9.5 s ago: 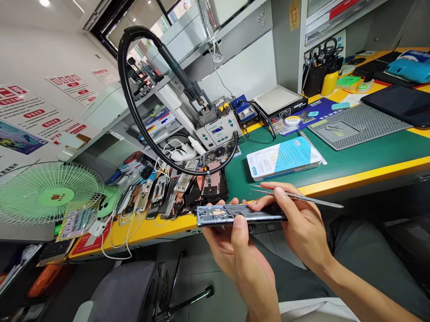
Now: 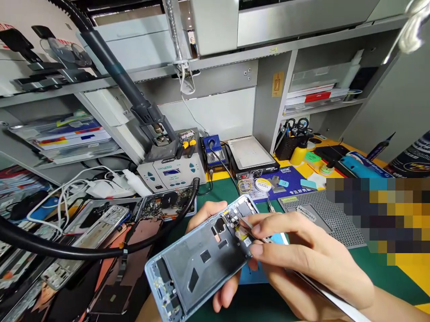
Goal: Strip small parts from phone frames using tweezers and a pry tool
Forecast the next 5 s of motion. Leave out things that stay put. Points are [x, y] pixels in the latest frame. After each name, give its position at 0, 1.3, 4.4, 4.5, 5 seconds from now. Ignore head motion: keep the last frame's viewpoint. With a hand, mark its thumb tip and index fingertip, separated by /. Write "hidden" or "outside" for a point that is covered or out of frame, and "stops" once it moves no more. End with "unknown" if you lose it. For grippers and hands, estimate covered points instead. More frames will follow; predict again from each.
light blue phone frame: [205, 258] [209, 265] [209, 252] [210, 249] [207, 251]
metal tweezers: hidden [293, 276] [267, 255] [266, 254] [280, 269]
left hand: [216, 201]/[220, 285] [217, 202]/[235, 295] [228, 207]/[258, 225] [228, 207]/[258, 225] unknown

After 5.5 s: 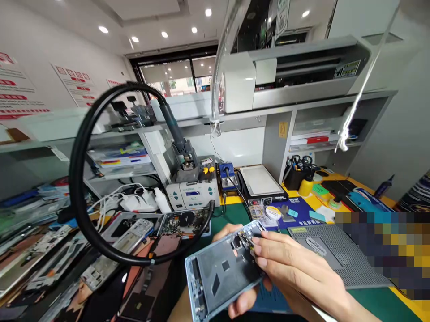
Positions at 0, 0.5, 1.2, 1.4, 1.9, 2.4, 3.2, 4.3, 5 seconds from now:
light blue phone frame: [225, 268] [228, 273] [227, 276] [227, 276] [228, 272] [228, 272] [233, 275] [244, 267] [251, 264]
metal tweezers: [299, 291] [307, 303] [310, 311] [308, 308] [309, 296] [309, 301] [306, 278] [288, 227] [295, 223]
left hand: [235, 220]/[267, 289] [237, 224]/[271, 300] [238, 228]/[272, 302] [241, 228]/[266, 301] [239, 227]/[279, 305] [240, 226]/[254, 289] [239, 227]/[256, 272] [236, 224]/[267, 252] [235, 219]/[252, 230]
right hand: [274, 277]/[260, 268] [273, 270]/[258, 265] [273, 287]/[257, 270] [276, 279]/[259, 269] [273, 280]/[265, 261] [282, 292]/[266, 271] [283, 267]/[272, 256] [272, 219]/[272, 228] [282, 214]/[278, 220]

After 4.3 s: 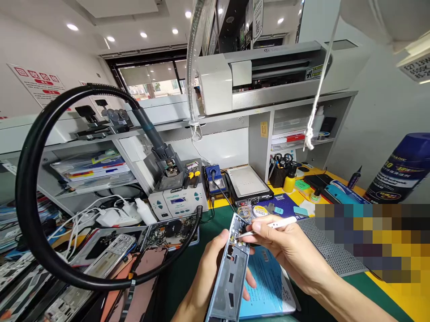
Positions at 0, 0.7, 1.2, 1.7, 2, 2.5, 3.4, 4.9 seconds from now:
light blue phone frame: [230, 273] [236, 270] [225, 245] [228, 230] [227, 227] [224, 222] [220, 225] [204, 235]
metal tweezers: [269, 227] [275, 223] [261, 224] [257, 219] [263, 227] [268, 234] [269, 238] [297, 228]
left hand: [221, 229]/[253, 254] [218, 224]/[238, 232] [196, 228]/[203, 210] [196, 235]/[195, 210] [197, 231]/[197, 207] [198, 225]/[198, 205] [213, 232]/[197, 212] [217, 248]/[187, 210]
right hand: [253, 222]/[254, 230] [262, 215]/[260, 221] [242, 230]/[251, 239] [251, 220]/[256, 231] [248, 217]/[255, 237] [251, 216]/[253, 232] [249, 217]/[252, 235] [293, 179]/[278, 216]

